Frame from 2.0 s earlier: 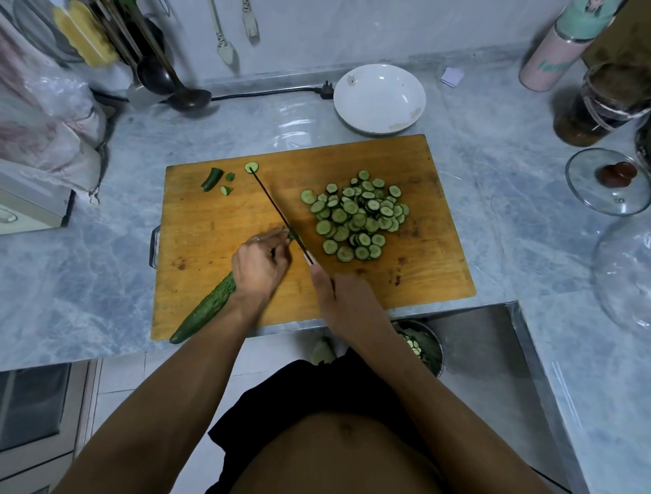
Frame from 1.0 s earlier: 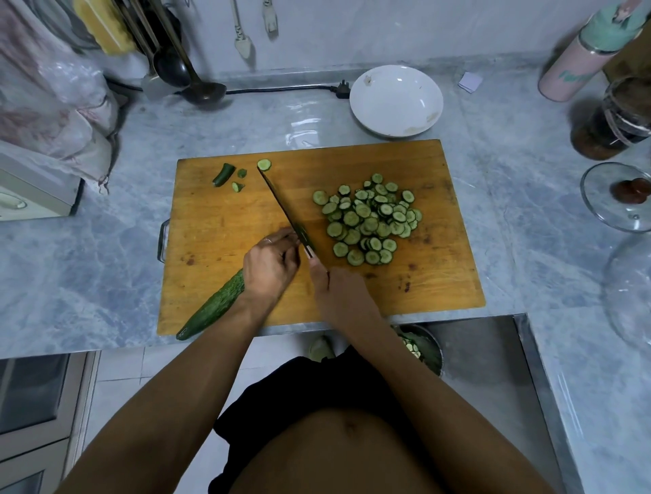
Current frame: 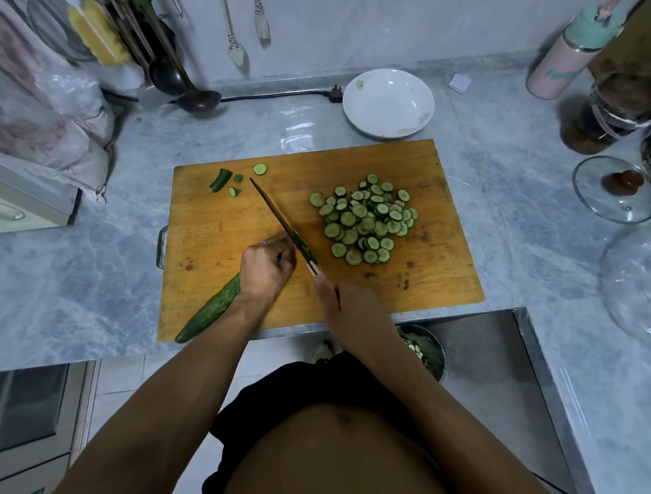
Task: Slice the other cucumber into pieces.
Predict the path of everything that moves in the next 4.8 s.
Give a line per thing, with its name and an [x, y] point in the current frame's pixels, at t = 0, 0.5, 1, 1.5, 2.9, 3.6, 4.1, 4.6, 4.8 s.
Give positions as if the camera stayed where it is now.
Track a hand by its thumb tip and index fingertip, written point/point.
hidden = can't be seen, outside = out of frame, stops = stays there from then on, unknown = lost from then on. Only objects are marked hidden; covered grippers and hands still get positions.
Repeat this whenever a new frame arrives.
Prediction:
kitchen knife: [289, 230] [288, 224] [309, 218] [287, 231] [285, 230] [299, 218] [291, 228] [284, 231] [282, 229]
left hand: [282, 255]/[291, 259] [287, 249]/[293, 250] [287, 251]/[290, 241] [284, 250]/[291, 252] [279, 256]/[286, 260] [284, 253]/[288, 245] [285, 251]/[288, 242] [278, 254]/[287, 246] [282, 256]/[290, 250]
right hand: [316, 276]/[333, 320] [309, 258]/[318, 298] [334, 256]/[336, 296] [313, 271]/[329, 316] [312, 273]/[327, 317] [321, 254]/[327, 297] [316, 266]/[332, 312] [311, 270]/[331, 316] [304, 260]/[315, 302]

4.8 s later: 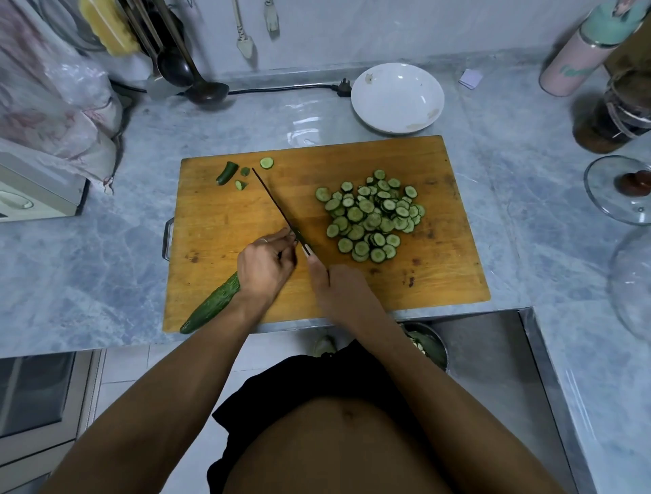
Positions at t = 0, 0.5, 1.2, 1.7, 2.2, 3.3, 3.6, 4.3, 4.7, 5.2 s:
kitchen knife: [288, 222] [322, 209] [288, 231] [289, 230] [292, 217] [286, 226] [284, 223] [307, 218] [296, 223] [301, 219]
right hand: [309, 254]/[319, 296] [340, 248]/[341, 294] [317, 271]/[336, 316] [317, 269]/[336, 314] [317, 251]/[324, 291] [313, 263]/[331, 310] [306, 257]/[316, 296] [334, 259]/[350, 304] [322, 263]/[344, 307] [328, 260]/[346, 303]

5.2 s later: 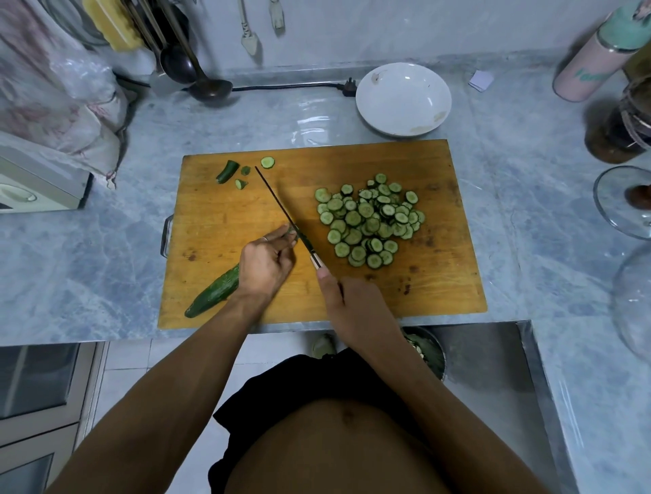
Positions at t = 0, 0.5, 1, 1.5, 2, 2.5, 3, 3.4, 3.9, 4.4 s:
kitchen knife: [294, 225] [291, 220] [321, 214] [315, 230] [312, 236] [304, 223] [320, 220] [308, 233] [304, 229] [326, 223]
long green cucumber: [233, 278] [234, 277] [233, 282] [243, 285] [244, 286] [244, 285] [240, 286] [241, 285] [243, 286] [241, 291]
left hand: [281, 251]/[291, 244] [284, 251]/[293, 242] [286, 254]/[297, 236] [296, 253]/[303, 237] [294, 250]/[301, 238] [296, 254]/[304, 241] [294, 249]/[298, 240] [293, 252]/[300, 243] [293, 254]/[301, 247] [296, 259]/[302, 244]
right hand: [320, 267]/[337, 311] [313, 257]/[324, 298] [340, 254]/[344, 296] [341, 266]/[355, 306] [341, 275]/[358, 316] [329, 255]/[346, 297] [345, 256]/[362, 298] [338, 270]/[355, 309] [327, 261]/[343, 300] [352, 260]/[356, 293]

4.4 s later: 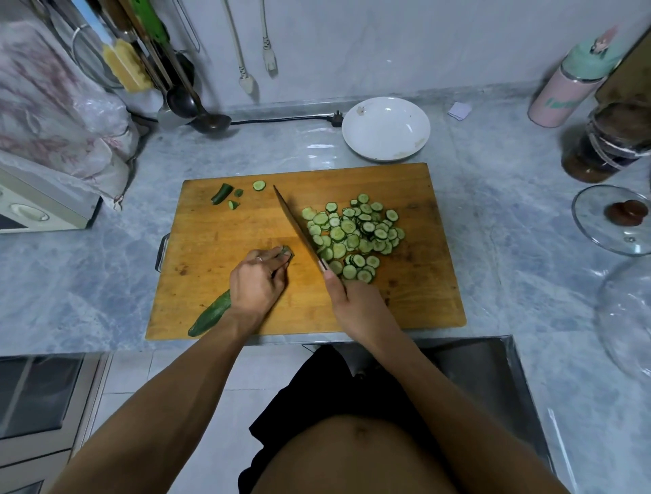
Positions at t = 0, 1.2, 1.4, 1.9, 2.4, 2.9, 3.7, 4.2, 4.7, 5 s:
kitchen knife: [302, 235] [284, 240] [311, 226] [285, 251] [280, 245] [308, 226] [280, 246] [295, 232] [292, 240] [285, 244]
long green cucumber: [226, 301] [219, 297] [225, 299] [219, 295] [220, 295] [219, 296] [219, 291] [221, 290] [228, 288] [227, 288]
right hand: [325, 269]/[331, 303] [305, 271]/[321, 313] [328, 261]/[332, 304] [312, 285]/[330, 323] [304, 276]/[323, 318] [322, 260]/[328, 304] [303, 278]/[320, 319] [313, 264]/[319, 307] [316, 273]/[333, 316] [310, 277]/[331, 318]

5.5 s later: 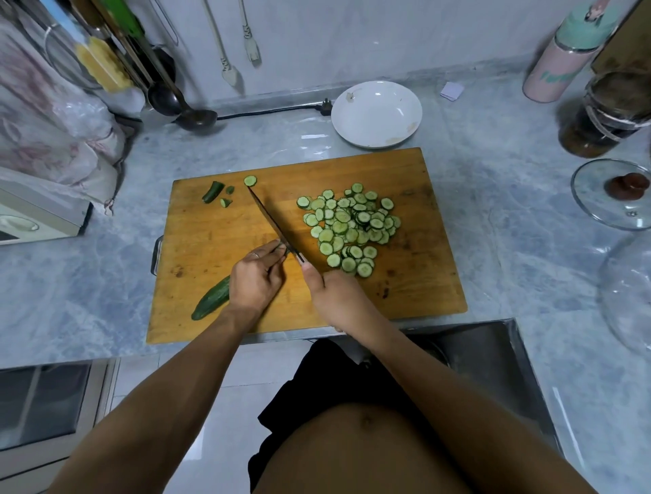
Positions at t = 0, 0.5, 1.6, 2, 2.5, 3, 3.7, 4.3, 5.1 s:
kitchen knife: [280, 232] [299, 222] [273, 236] [309, 214] [274, 235] [271, 241] [286, 226] [269, 239] [267, 238]
left hand: [274, 266]/[283, 253] [270, 265]/[281, 249] [269, 272]/[279, 258] [270, 262]/[278, 246] [268, 263]/[274, 248] [268, 267]/[275, 257] [265, 269]/[275, 253] [264, 275]/[274, 256] [263, 277]/[273, 259]
right hand: [303, 259]/[318, 303] [320, 253]/[339, 293] [296, 264]/[307, 306] [331, 242]/[337, 289] [305, 267]/[324, 310] [302, 273]/[322, 315] [309, 253]/[318, 299] [300, 268]/[322, 311] [290, 263]/[305, 307]

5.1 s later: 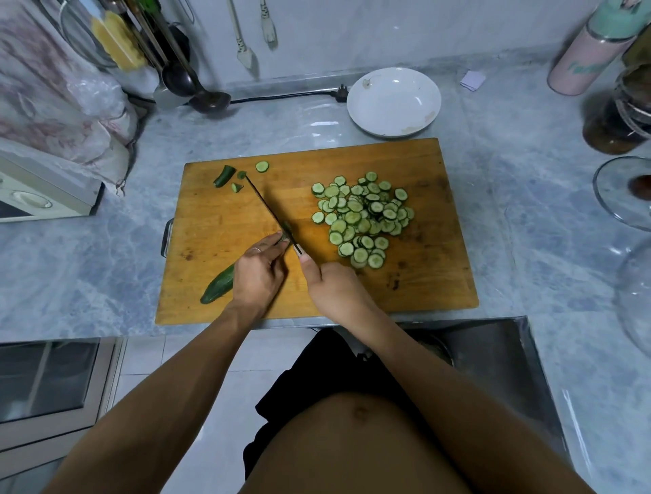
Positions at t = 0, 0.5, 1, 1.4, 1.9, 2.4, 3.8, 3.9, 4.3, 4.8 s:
kitchen knife: [280, 223] [311, 210] [288, 226] [289, 229] [287, 231] [282, 224] [302, 259] [299, 259] [311, 257] [323, 237]
left hand: [274, 263]/[284, 246] [278, 258]/[286, 241] [281, 256]/[289, 240] [282, 255]/[288, 238] [282, 253]/[288, 240] [281, 257]/[287, 241] [340, 247]/[340, 240] [342, 237]/[338, 237] [354, 238]/[351, 238] [303, 190]/[305, 188]
right hand: [302, 249]/[316, 295] [332, 236]/[346, 280] [319, 258]/[347, 293] [319, 261]/[348, 297] [318, 263]/[344, 299] [308, 252]/[325, 293] [335, 283]/[370, 284] [331, 288]/[365, 287] [341, 283]/[374, 279] [342, 271]/[379, 283]

